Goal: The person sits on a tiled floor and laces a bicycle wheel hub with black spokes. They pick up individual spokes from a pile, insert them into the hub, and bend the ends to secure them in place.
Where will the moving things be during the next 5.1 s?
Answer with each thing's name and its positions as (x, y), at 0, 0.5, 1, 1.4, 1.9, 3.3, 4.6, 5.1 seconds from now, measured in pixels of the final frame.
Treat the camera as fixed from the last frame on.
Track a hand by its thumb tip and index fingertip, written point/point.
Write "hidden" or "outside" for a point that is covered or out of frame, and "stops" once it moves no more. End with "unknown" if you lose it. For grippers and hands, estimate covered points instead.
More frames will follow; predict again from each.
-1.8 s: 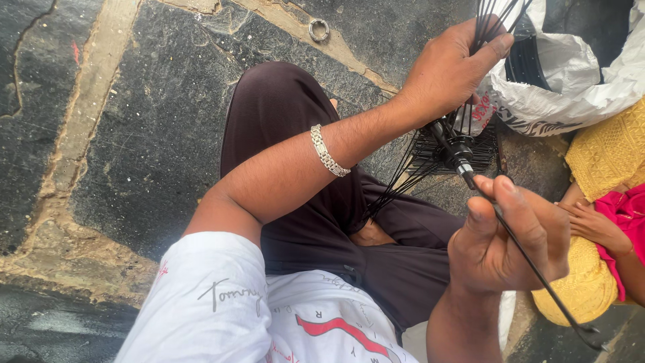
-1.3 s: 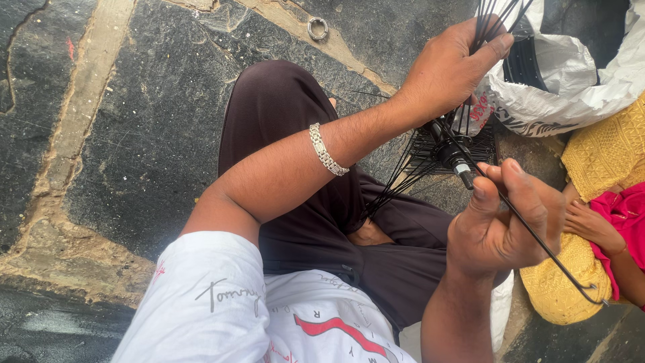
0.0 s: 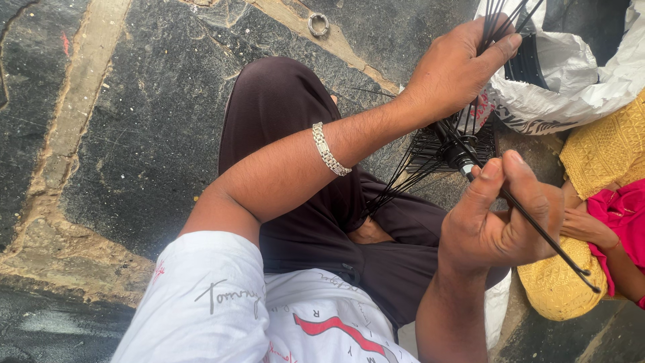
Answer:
black bicycle hub with spokes: (453, 143) (455, 146) (457, 143) (457, 145) (456, 146) (454, 139) (444, 141) (472, 156)
small bunch of black spokes: (517, 205) (537, 202) (509, 200) (515, 194) (527, 191) (498, 194) hidden hidden
left hand: (515, 42)/(507, 42) (516, 42)/(510, 36) (516, 40)/(510, 37) (514, 41)/(509, 35) (515, 43)/(510, 40) (511, 39)/(505, 44) (487, 44)/(476, 65) (516, 28)/(463, 81)
right hand: (506, 162)/(513, 158) (508, 158)/(521, 145) (485, 160)/(491, 161) (491, 156)/(497, 161) (501, 156)/(508, 160) (473, 160)/(480, 168) (477, 174)/(476, 173) (443, 163)/(436, 171)

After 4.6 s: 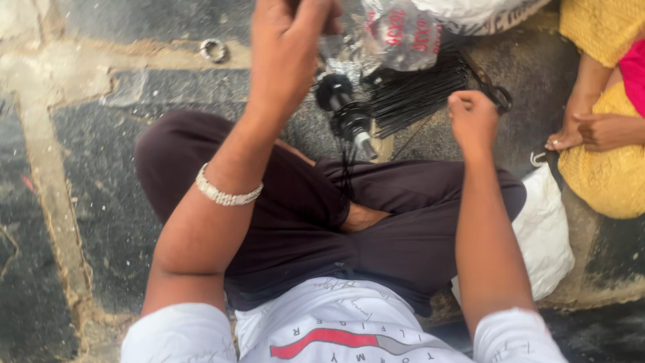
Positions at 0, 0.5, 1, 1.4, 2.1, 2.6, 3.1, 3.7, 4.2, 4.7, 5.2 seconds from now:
black bicycle hub with spokes: (344, 109) (368, 116) (365, 127) (358, 106) (366, 85) (367, 86) (367, 84) (367, 83) (368, 80) (365, 79) (356, 103)
small bunch of black spokes: hidden (425, 111) (434, 101) (480, 125) (467, 173) (462, 165) (464, 166) (456, 174) (455, 161) (505, 145) (587, 133)
left hand: outside/(330, 15) outside/(318, 44) outside/(317, 38) outside/(302, 19) outside/(297, 15) outside/(304, 14) outside/(310, 15) outside/(313, 11) outside/(319, 5) outside/(313, 5) outside/(295, 11)
right hand: (452, 100)/(453, 99) (421, 102)/(418, 112) (432, 97)/(434, 98) (475, 121)/(474, 118) (451, 161)/(464, 146) (442, 155)/(454, 137) (445, 155)/(457, 140) (433, 155)/(440, 148) (430, 154)/(437, 137) (525, 146)/(528, 133) (629, 151)/(639, 134)

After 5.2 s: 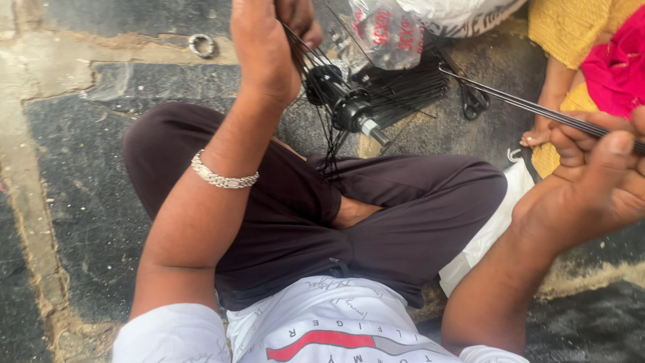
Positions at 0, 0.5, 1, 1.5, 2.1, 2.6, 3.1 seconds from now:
black bicycle hub with spokes: (341, 99) (336, 94) (334, 94) (349, 114) (362, 112) (360, 106) (354, 110)
small bunch of black spokes: (569, 121) (579, 123) (579, 123) (547, 80) (534, 70) (529, 73) hidden
left hand: outside/(276, 10) outside/(265, 18) outside/(267, 17) outside (377, 30)/(381, 13) (362, 7)/(352, 18) (359, 11)/(349, 18)
right hand: (610, 138)/(620, 120) (600, 128)/(619, 110) (605, 126)/(605, 117) (603, 121)/(581, 109) (561, 100)/(554, 88) (544, 109)/(546, 94) (478, 101)/(481, 84)

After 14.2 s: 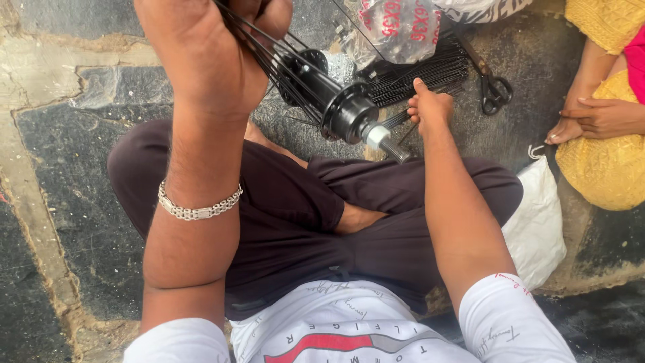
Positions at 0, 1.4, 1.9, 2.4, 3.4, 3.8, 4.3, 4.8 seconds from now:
black bicycle hub with spokes: (326, 96) hidden (347, 119) (363, 116) (370, 111) (372, 113) (376, 110) (372, 101)
small bunch of black spokes: (423, 101) (525, 148) (541, 225) (552, 257) (541, 193) (551, 177) (536, 171) (505, 160)
right hand: (416, 79)/(415, 95) (578, 162)/(571, 149) (580, 243)/(604, 213) (554, 240)/(596, 239) (459, 158)/(475, 154) (462, 162)/(477, 148) (469, 151)/(479, 147) (512, 178)/(503, 167)

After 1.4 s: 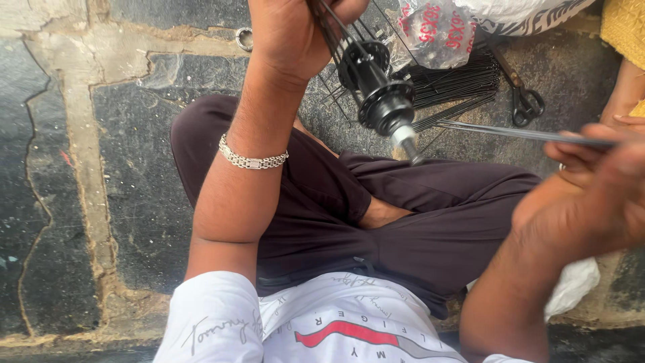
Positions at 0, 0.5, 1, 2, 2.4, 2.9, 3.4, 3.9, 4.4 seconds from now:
black bicycle hub with spokes: hidden (381, 98) (396, 96) (403, 96) (405, 97) (409, 93) (406, 87) (401, 87) (409, 89)
small bunch of black spokes: (559, 138) (568, 196) (577, 227) (569, 168) (580, 150) (565, 145) (537, 145) (519, 145) (431, 144)
right hand: (615, 151)/(608, 141) (608, 213)/(635, 185) (580, 209)/(625, 209) (488, 131)/(504, 130) (489, 133)/(506, 123) (498, 124)/(508, 124) (542, 160)/(534, 151) (497, 142)/(490, 134) (396, 133)/(404, 120)

